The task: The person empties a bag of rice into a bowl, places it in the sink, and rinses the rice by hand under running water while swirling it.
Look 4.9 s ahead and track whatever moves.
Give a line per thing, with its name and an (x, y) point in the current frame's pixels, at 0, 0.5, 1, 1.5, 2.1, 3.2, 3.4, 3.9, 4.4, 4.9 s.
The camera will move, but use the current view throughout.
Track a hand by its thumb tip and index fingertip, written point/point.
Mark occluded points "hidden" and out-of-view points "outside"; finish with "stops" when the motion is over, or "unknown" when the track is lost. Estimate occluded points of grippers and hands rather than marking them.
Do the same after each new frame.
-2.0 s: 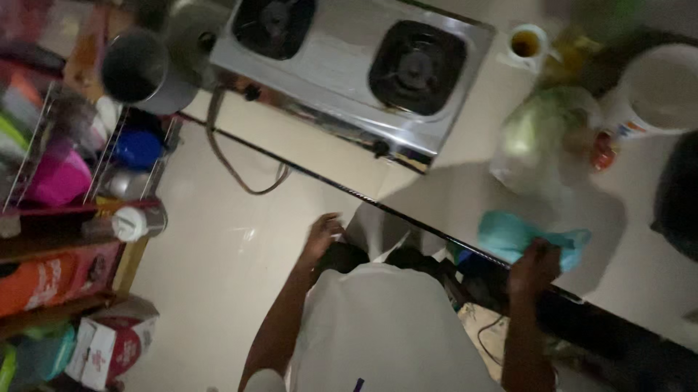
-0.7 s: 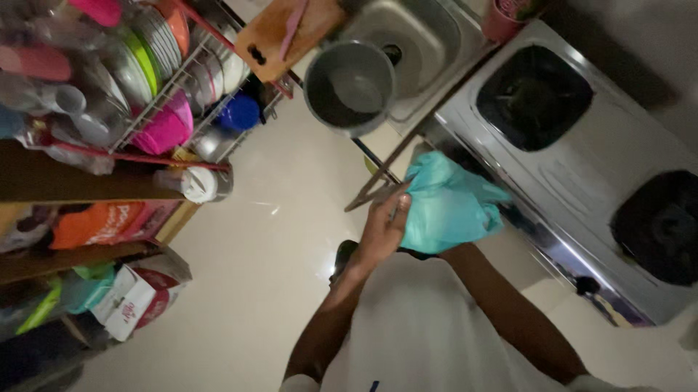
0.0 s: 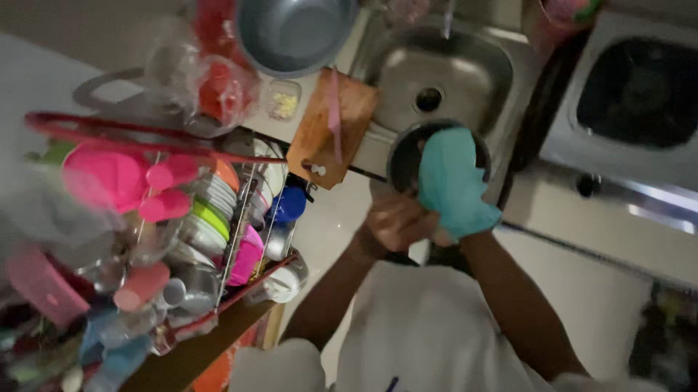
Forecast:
teal plastic bag: (455, 183) (419, 160) (426, 159) (398, 131) (373, 141) outside stops
clear plastic rice bag: hidden hidden hidden (405, 164) (423, 130) (480, 159) (465, 152) (438, 155) stops
left hand: (427, 219)/(429, 214) (377, 144)/(368, 140) (377, 137)/(384, 128) (386, 56)/(379, 36) (337, 86)/(349, 93) (421, 141)/(413, 111) (417, 152)/(416, 128) (420, 150)/(435, 131) (425, 163)/(438, 160) (418, 151)/(429, 149)
right hand: (449, 160)/(427, 151) (428, 137)/(415, 122) (441, 149)/(424, 130) (413, 144)/(411, 116) (424, 131)/(419, 103) (475, 148)/(501, 138) (446, 154)/(491, 138) (426, 183)/(455, 165) (435, 170)/(446, 152) (438, 181)/(438, 176)

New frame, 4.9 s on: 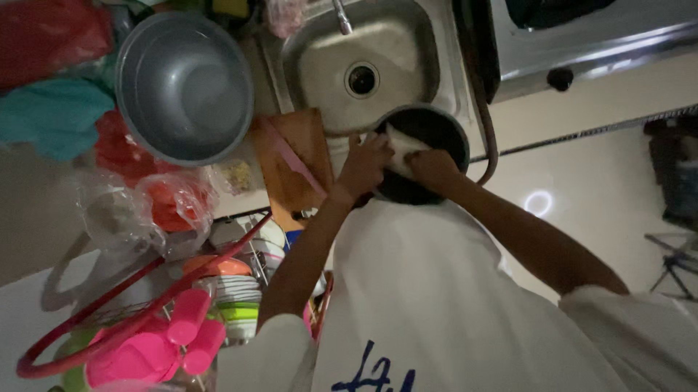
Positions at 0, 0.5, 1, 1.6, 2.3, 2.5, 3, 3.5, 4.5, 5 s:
clear plastic rice bag: (404, 151) (406, 157) (408, 158) (402, 165) (403, 172) (401, 172) (394, 170) (399, 169) (401, 185) (403, 182)
left hand: (383, 164)/(391, 154) (395, 168)/(409, 159) (381, 191)/(400, 176) (385, 184)/(401, 171) (381, 179)/(382, 181) (382, 177)/(385, 175) (380, 161)/(386, 145) (378, 176)/(383, 154) (377, 203)/(372, 170) (378, 177)/(377, 173)
right hand: (417, 171)/(414, 166) (429, 177)/(409, 165) (427, 180)/(413, 166) (421, 176)/(408, 169) (428, 175)/(411, 169) (424, 172)/(409, 166) (409, 173)/(400, 149) (421, 185)/(414, 151) (424, 196)/(420, 164) (421, 167)/(424, 169)

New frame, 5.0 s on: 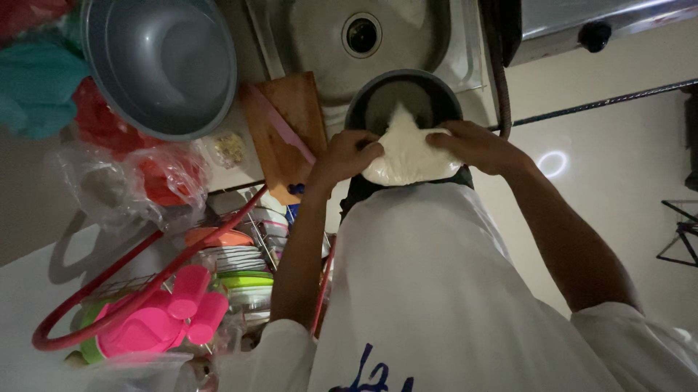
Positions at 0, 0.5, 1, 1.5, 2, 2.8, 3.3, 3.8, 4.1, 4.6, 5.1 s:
clear plastic rice bag: (408, 154) (408, 152) (409, 154) (411, 146) (406, 132) (402, 132) (399, 127) (399, 130) (395, 135) (395, 131) (388, 120)
left hand: (381, 149)/(380, 143) (378, 136)/(378, 149) (369, 130)/(385, 135) (372, 142)/(372, 137) (364, 129)/(367, 127) (369, 145)/(372, 129) (353, 129)/(353, 121) (355, 137)/(353, 126) (364, 134)/(359, 126) (362, 121)/(364, 118) (383, 135)/(344, 92)
right hand: (428, 137)/(432, 137) (435, 128)/(433, 138) (448, 119)/(438, 129) (458, 112)/(439, 118) (449, 116)/(446, 109) (433, 136)/(429, 111) (443, 119)/(446, 102) (435, 115)/(438, 99) (431, 115)/(436, 112) (421, 142)/(421, 114) (427, 123)/(428, 111)

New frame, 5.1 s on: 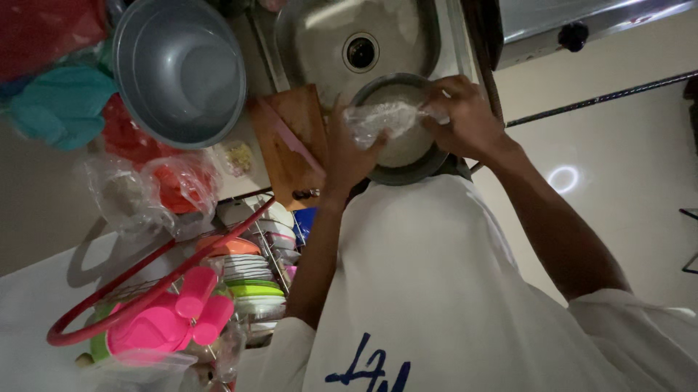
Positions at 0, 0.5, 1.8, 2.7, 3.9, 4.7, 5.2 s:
clear plastic rice bag: (388, 120) (394, 130) (396, 125) (396, 126) (401, 133) (335, 132) (105, 246)
left hand: (384, 134)/(347, 94) (377, 138)/(352, 111) (380, 128)/(371, 108) (374, 126)/(369, 116) (368, 126)/(365, 114) (291, 148)/(285, 140) (104, 213)/(100, 223)
right hand: (425, 122)/(426, 111) (428, 114)/(419, 110) (428, 117)/(425, 107) (420, 111)/(418, 110) (420, 112)/(425, 104) (433, 107)/(434, 76) (452, 112)/(463, 99)

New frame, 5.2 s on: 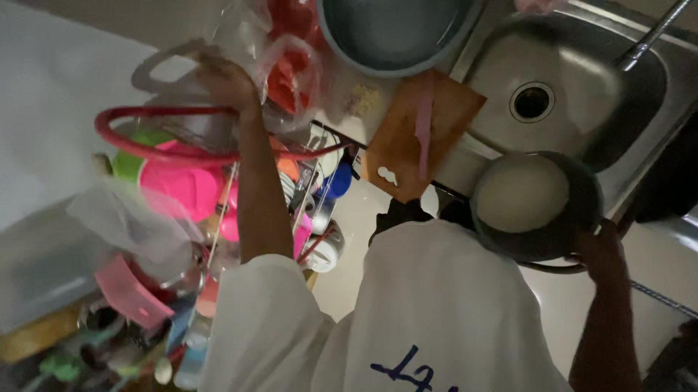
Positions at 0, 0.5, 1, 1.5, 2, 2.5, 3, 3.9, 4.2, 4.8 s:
clear plastic rice bag: (196, 82) outside outside (293, 11) stops
dark gray rice cooker bowl: (536, 206) (531, 207) (526, 208) (570, 123) (551, 114) (546, 117) (546, 117) (546, 117) (543, 116) (530, 119)
flexible chrome faucet spout: (654, 32) (654, 32) (654, 32) (654, 32) outside outside outside (599, 11) stops
left hand: (220, 55)/(209, 60) outside outside (529, 40)/(543, 13) (613, 62)/(626, 52) (622, 61)/(633, 44) (605, 74)/(612, 55) (536, 112)/(538, 104) (522, 137)/(524, 129) (499, 145)/(503, 148)
right hand: (575, 226)/(590, 221) (569, 220)/(568, 222) (565, 227)/(563, 225) (571, 164)/(558, 167) (555, 138)/(551, 140) (660, 1)/outside (636, 37)/(653, 3) (626, 59)/(615, 63) (657, 13)/(657, 22) (525, 132)/(530, 130)

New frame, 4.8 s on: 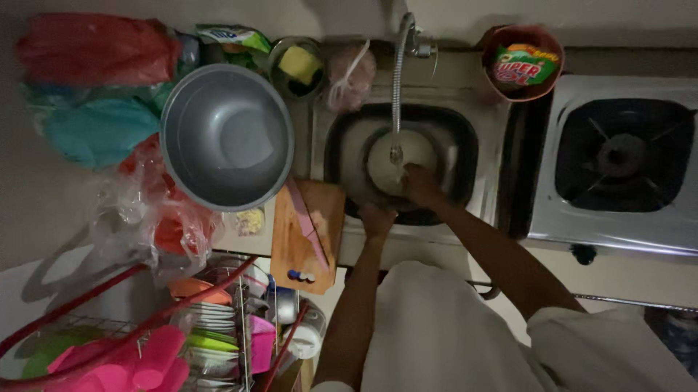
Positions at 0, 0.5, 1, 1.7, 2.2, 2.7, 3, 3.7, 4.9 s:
left hand: (385, 199)/(389, 201) (397, 204)/(397, 204) (389, 198)/(386, 195) (406, 122)/(407, 118) (418, 119)/(415, 104) (388, 217)/(383, 198) (390, 216)/(391, 202) (396, 214)/(392, 222) (401, 213)/(398, 222)
right hand: (401, 178)/(405, 173) (399, 177)/(399, 175) (403, 170)/(405, 153) (405, 181)/(408, 167) (406, 183)/(408, 165) unknown

